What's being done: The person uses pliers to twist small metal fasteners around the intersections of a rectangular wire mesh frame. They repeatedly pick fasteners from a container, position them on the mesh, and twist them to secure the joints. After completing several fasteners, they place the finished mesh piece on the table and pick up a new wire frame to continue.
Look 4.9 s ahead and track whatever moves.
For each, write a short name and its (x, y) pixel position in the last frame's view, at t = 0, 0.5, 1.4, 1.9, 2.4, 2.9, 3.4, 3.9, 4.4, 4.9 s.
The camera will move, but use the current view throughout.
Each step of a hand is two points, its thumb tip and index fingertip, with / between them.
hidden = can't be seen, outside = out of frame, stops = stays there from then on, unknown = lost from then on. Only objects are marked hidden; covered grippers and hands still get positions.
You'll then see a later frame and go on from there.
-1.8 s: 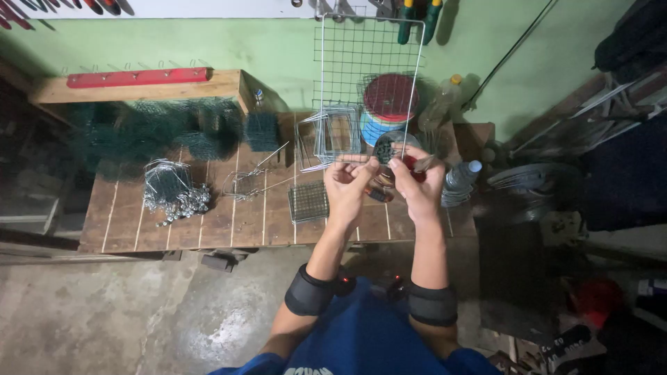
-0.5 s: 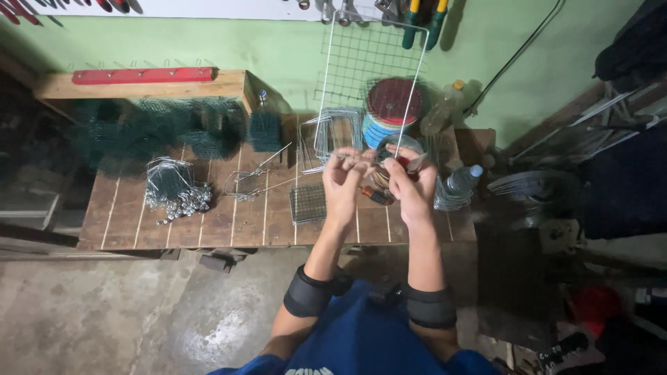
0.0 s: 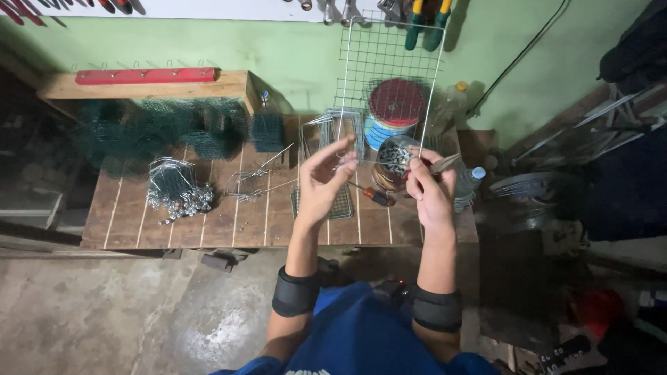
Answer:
rectangular wire mesh frame: (388, 92) (367, 87) (319, 50) (307, 50) (289, 53) (293, 64) (298, 66) (303, 67) (303, 65) (310, 60)
red-handled needle-nose pliers: (432, 168) (415, 158) (364, 133) (356, 131) (340, 138) (335, 148) (339, 154) (338, 155) (341, 151) (348, 150)
left hand: (352, 167)/(347, 138) (347, 160)/(339, 136) (299, 126)/(294, 113) (282, 132)/(279, 108) (265, 138)/(262, 115) (265, 136)/(265, 125) (272, 145)/(266, 125) (274, 143)/(269, 127) (272, 137)/(272, 123) (270, 139)/(276, 121)
right hand: (415, 161)/(411, 152) (396, 153)/(393, 142) (343, 127)/(341, 118) (337, 123)/(339, 113) (320, 129)/(320, 117) (317, 140)/(316, 129) (321, 145)/(323, 133) (320, 147)/(321, 135) (323, 142)/(322, 130) (329, 140)/(330, 128)

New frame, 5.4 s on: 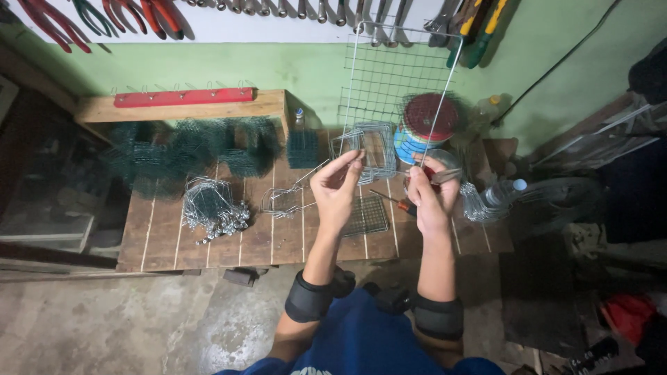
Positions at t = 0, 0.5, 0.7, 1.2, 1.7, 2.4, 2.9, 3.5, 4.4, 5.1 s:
rectangular wire mesh frame: (397, 93) (396, 93) (393, 94) (395, 91) (402, 92) (409, 94) (425, 98) (462, 107) (483, 106) (475, 118)
red-handled needle-nose pliers: (436, 178) (436, 178) (434, 178) (435, 175) (430, 177) (441, 180) (469, 180) (508, 185) (511, 195) (513, 205)
left hand: (359, 164)/(357, 151) (361, 167)/(358, 154) (358, 166)/(354, 153) (358, 171)/(359, 148) (352, 168)/(354, 152) (360, 171)/(356, 147) (379, 170)/(374, 153) (416, 187)/(413, 162) (419, 178)/(415, 165) (416, 190)/(410, 176)
right hand: (415, 172)/(416, 156) (417, 169)/(416, 157) (414, 169)/(413, 156) (418, 165)/(417, 152) (411, 168)/(410, 155) (424, 172)/(423, 157) (449, 171)/(448, 157) (487, 175)/(484, 162) (490, 184)/(491, 171) (493, 195)/(492, 181)

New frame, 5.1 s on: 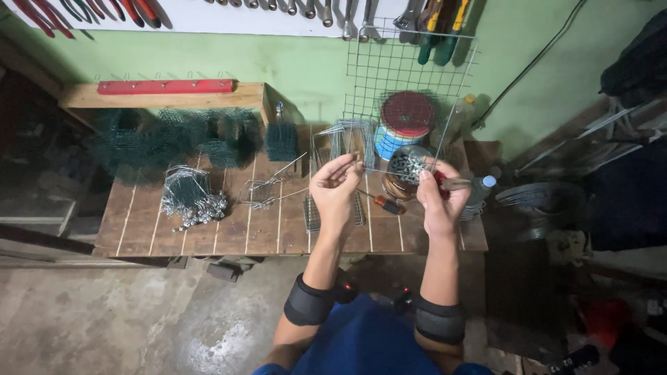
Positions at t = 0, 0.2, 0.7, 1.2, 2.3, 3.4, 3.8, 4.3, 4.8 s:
rectangular wire mesh frame: (406, 99) (406, 100) (409, 95) (409, 96) (399, 94) (403, 105) (416, 121) (442, 124) (441, 123)
red-handled needle-nose pliers: (443, 183) (444, 185) (442, 183) (440, 183) (437, 178) (424, 182) (441, 179) (454, 180) (450, 180)
left hand: (355, 169)/(350, 155) (359, 172)/(354, 159) (358, 173)/(354, 157) (357, 171)/(352, 157) (347, 164)/(345, 160) (368, 165)/(320, 126) (358, 158)/(327, 120) (378, 173)/(381, 152) (373, 170)/(371, 154)
right hand: (424, 174)/(425, 161) (428, 175)/(428, 162) (426, 172)/(426, 159) (422, 173)/(422, 161) (418, 169)/(417, 156) (399, 182)/(403, 163) (432, 165)/(432, 148) (451, 164)/(450, 156) (447, 164)/(446, 157)

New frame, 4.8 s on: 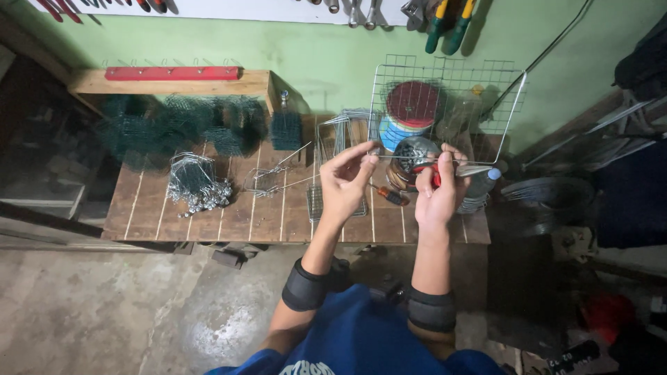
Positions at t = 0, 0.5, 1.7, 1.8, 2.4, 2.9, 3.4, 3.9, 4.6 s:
rectangular wire mesh frame: (443, 114) (427, 111) (384, 98) (383, 98) (378, 97) (379, 98) (383, 94) (383, 95) (377, 101)
red-handled needle-nose pliers: (450, 172) (439, 167) (390, 154) (389, 153) (389, 152) (381, 154) (387, 149) (388, 150) (381, 153)
left hand: (373, 161)/(371, 144) (366, 163)/(363, 141) (317, 141)/(316, 125) (321, 144)/(317, 123) (320, 144)/(314, 124) (315, 136)/(308, 123) (322, 133)/(313, 114) (328, 142)/(319, 112) (323, 137)/(311, 116)
right hand: (448, 155)/(448, 149) (438, 151)/(437, 146) (387, 142)/(388, 136) (387, 140)/(388, 134) (385, 140)/(385, 134) (378, 140)/(381, 132) (385, 136)/(387, 129) (385, 139)/(386, 132) (377, 141)/(384, 136)

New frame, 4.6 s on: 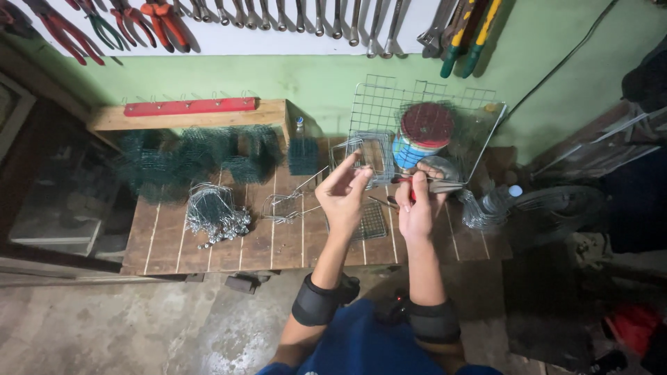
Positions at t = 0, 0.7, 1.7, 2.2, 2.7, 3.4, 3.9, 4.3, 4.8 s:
rectangular wire mesh frame: (421, 136) (421, 134) (406, 138) (402, 135) (411, 134) (430, 129) (433, 115) (433, 127) (439, 134)
red-handled needle-nose pliers: (426, 186) (429, 187) (414, 189) (417, 187) (425, 187) (441, 182) (446, 172) (445, 179) (459, 192)
left hand: (367, 173)/(354, 153) (376, 179)/(361, 150) (363, 173)/(345, 154) (367, 178)/(356, 153) (387, 182)/(369, 150) (403, 173)/(387, 145) (412, 168)/(385, 128) (414, 170)/(384, 138) (415, 180)/(394, 148)
right hand: (422, 175)/(428, 170) (426, 173)/(424, 167) (408, 177)/(407, 168) (410, 174)/(409, 168) (418, 175)/(417, 167) (435, 169)/(437, 164) (439, 161)/(440, 154) (434, 169)/(438, 164) (454, 179)/(453, 167)

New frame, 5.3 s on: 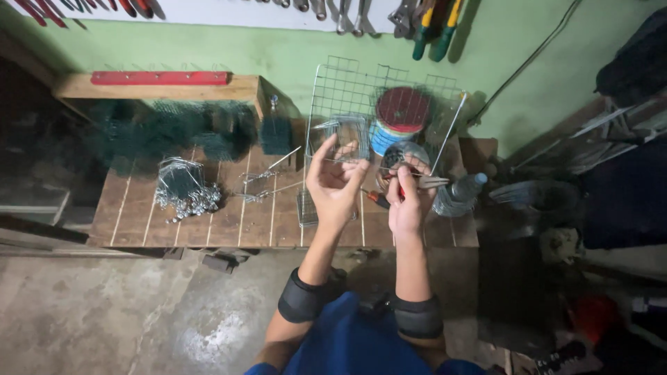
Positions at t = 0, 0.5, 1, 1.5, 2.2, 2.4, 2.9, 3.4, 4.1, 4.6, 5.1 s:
rectangular wire mesh frame: (381, 123) (401, 130) (399, 130) (401, 133) (405, 120) (402, 120) (398, 119) (407, 115) (361, 117) (327, 108) (286, 91)
red-handled needle-nose pliers: (415, 182) (434, 189) (438, 187) (437, 189) (443, 178) (442, 177) (432, 174) (442, 171) (410, 176) (400, 171) (360, 159)
left hand: (363, 167)/(335, 135) (394, 182)/(390, 152) (395, 184)/(389, 153) (393, 176)/(388, 158) (403, 177)/(395, 141) (403, 175)/(394, 139) (399, 161)/(386, 137) (403, 166)/(397, 132) (375, 157)/(359, 127) (352, 151)/(328, 116) (323, 140)/(301, 112)
right hand: (405, 171)/(409, 160) (426, 174)/(430, 166) (429, 175)/(433, 165) (423, 177)/(430, 173) (428, 168)/(434, 161) (428, 167)/(432, 158) (420, 163)/(424, 158) (430, 161)/(433, 156) (391, 171)/(391, 166) (377, 163)/(380, 156) (339, 149)/(342, 143)

